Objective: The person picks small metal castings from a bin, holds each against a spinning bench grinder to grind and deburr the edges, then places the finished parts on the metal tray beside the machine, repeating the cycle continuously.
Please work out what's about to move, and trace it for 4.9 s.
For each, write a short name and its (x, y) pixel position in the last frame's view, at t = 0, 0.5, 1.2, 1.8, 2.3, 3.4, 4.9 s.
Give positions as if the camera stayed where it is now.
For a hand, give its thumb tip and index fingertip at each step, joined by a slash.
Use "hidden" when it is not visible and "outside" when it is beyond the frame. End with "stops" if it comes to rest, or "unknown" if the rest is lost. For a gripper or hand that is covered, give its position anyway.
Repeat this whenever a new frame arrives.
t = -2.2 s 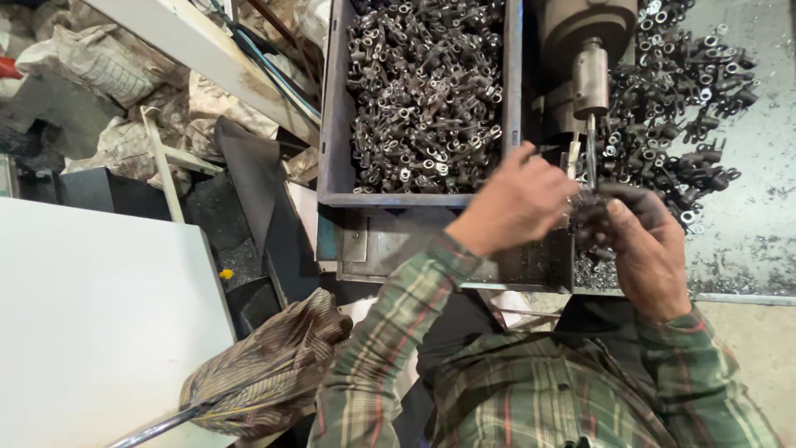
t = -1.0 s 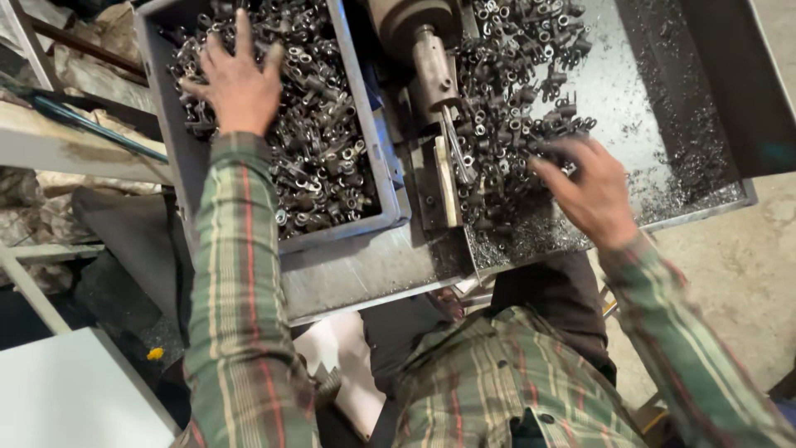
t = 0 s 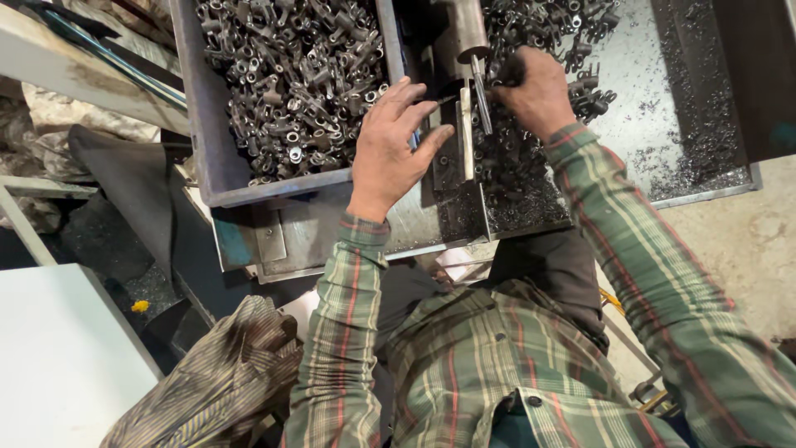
small dark metal casting: (500, 85) (501, 160) (488, 143) (490, 147) (488, 131) (488, 139) (487, 130)
left hand: (448, 131)/(431, 106) (487, 176)/(457, 117) (483, 160)/(457, 128) (472, 148)/(458, 135) (470, 134)/(456, 126) (472, 148)/(469, 136) (474, 142)/(471, 132)
right hand: (493, 86)/(508, 74) (525, 155)/(515, 132) (502, 142)/(499, 120) (510, 151)/(508, 133) (512, 140)/(511, 120) (507, 148)/(505, 127) (507, 133)/(504, 116)

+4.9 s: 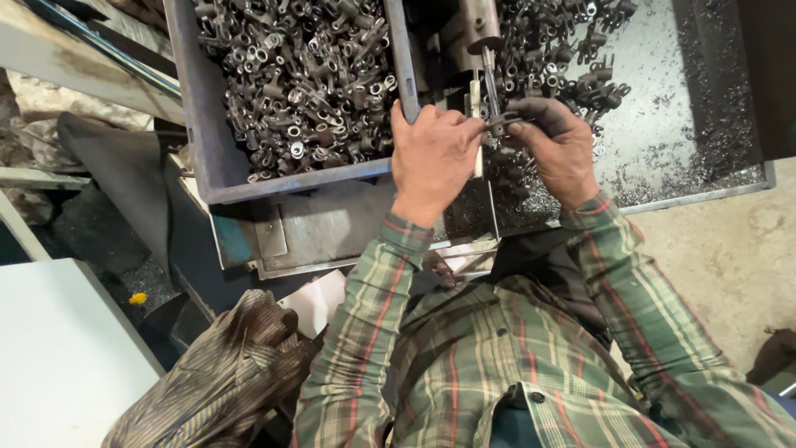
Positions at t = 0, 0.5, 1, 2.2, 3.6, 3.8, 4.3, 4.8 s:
small dark metal casting: (495, 123) (493, 112) (493, 106) (502, 142) (498, 129) hidden hidden hidden
left hand: (481, 136)/(478, 126) (473, 123)/(475, 113) (476, 117)/(474, 114) (498, 160)/(485, 133) (483, 138)/(481, 136) (459, 116)/(462, 107) (450, 106)/(445, 88) (478, 118)/(474, 107)
right hand: (515, 126)/(513, 108) (508, 111)/(511, 91) (508, 93)/(508, 92) (533, 132)/(522, 125) (519, 112)/(514, 118) (542, 145)/(533, 142) (550, 182)/(529, 162) (527, 158)/(546, 154)

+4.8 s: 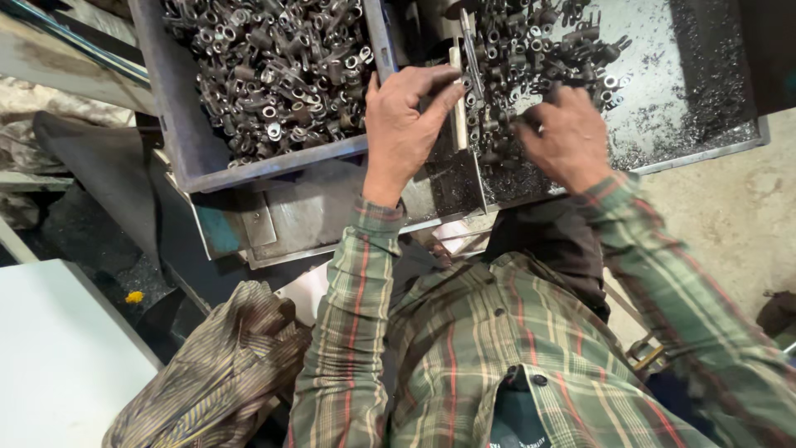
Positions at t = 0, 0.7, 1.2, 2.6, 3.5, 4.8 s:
small dark metal casting: hidden (532, 106) (514, 114) (459, 101) (459, 114) (479, 103)
left hand: (460, 88)/(456, 77) (474, 109)/(466, 95) (475, 110)/(466, 98) (435, 111)/(440, 94) (452, 125)/(444, 113) (466, 115)/(463, 109)
right hand: (516, 130)/(535, 125) (526, 112)/(544, 105) (504, 119)/(525, 115) (474, 95)/(475, 80) (474, 110)/(473, 95) (494, 94)/(492, 87)

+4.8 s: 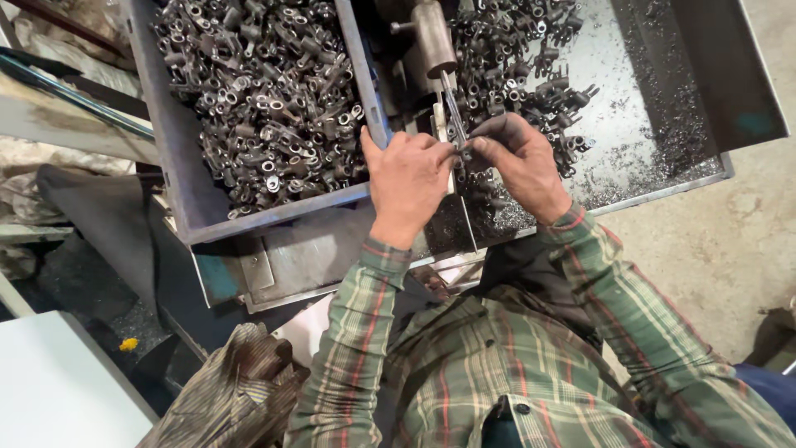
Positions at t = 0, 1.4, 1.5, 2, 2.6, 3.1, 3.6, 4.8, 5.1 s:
small dark metal casting: hidden (569, 148) (576, 146) (466, 147) (457, 125) (446, 120) (337, 100) hidden hidden
small dark metal casting: hidden hidden hidden hidden hidden hidden (573, 146) (455, 136) (457, 132)
left hand: (453, 159)/(450, 153) (392, 125)/(386, 102) (432, 144)/(424, 122) (456, 161)/(450, 150) (441, 143)/(443, 140) (435, 132)/(433, 129) (361, 121)/(366, 106) (440, 156)/(444, 147) (437, 152)/(443, 140)
right hand: (477, 140)/(476, 133) (559, 152)/(578, 149) (564, 148)/(581, 148) (479, 130)/(479, 139) (469, 112)/(468, 117) (460, 107)/(459, 111) (567, 147)/(577, 125) (468, 134)/(471, 131) (469, 118)/(466, 122)

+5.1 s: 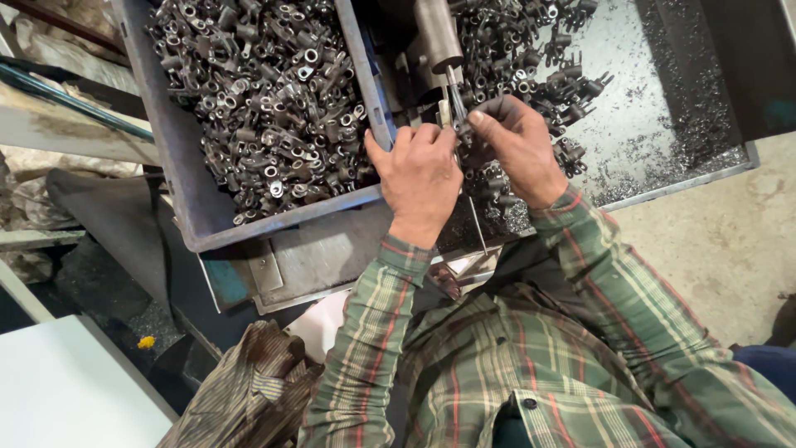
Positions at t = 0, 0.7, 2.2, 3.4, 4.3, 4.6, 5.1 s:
small dark metal casting: hidden hidden (480, 152) (463, 123) hidden hidden hidden
small dark metal casting: hidden hidden hidden hidden (559, 143) (477, 147) (466, 130)
left hand: (444, 149)/(450, 136) (446, 137)/(438, 137) (471, 161)/(460, 151) (448, 132)/(449, 135) (464, 143)/(450, 126) (466, 156)/(458, 146) (448, 145)/(451, 137)
right hand: (477, 113)/(474, 117) (467, 111)/(467, 113) (500, 132)/(494, 127) (476, 96)/(462, 128) (572, 151)/(580, 139) (494, 147)/(490, 129) (478, 115)/(480, 141)

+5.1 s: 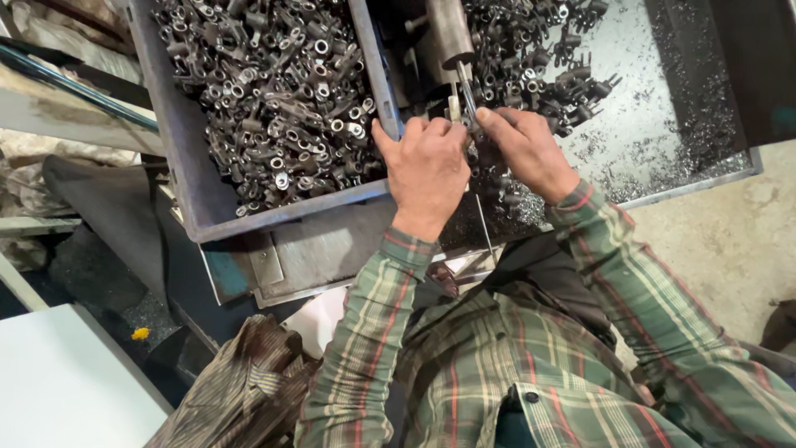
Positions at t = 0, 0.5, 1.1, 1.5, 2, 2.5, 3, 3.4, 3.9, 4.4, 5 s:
small dark metal casting: (473, 128) (468, 115) (469, 139) (483, 154) hidden hidden hidden hidden hidden hidden hidden
small dark metal casting: hidden hidden hidden hidden (537, 161) (486, 145) (476, 128) (479, 117) (482, 156) hidden hidden
small dark metal casting: hidden hidden hidden hidden hidden hidden hidden hidden hidden (558, 99) (473, 130)
left hand: (455, 142)/(458, 134) (450, 123)/(453, 122) (463, 136)/(455, 133) (463, 159)/(456, 157) (474, 142)/(458, 121) (469, 159)/(465, 152) (458, 141)/(460, 136) (458, 128)/(461, 126) (466, 161)/(461, 160) (422, 113)/(412, 93) (460, 142)/(459, 138)
right hand: (485, 113)/(486, 139) (483, 92)/(475, 125) (555, 162)/(554, 146) (507, 158)/(499, 145) (544, 171)/(552, 163) (503, 125)/(499, 144) (486, 98)/(492, 138) (491, 84)/(480, 121) (506, 130)/(487, 163) (540, 122)/(552, 110) (485, 132)/(483, 122)

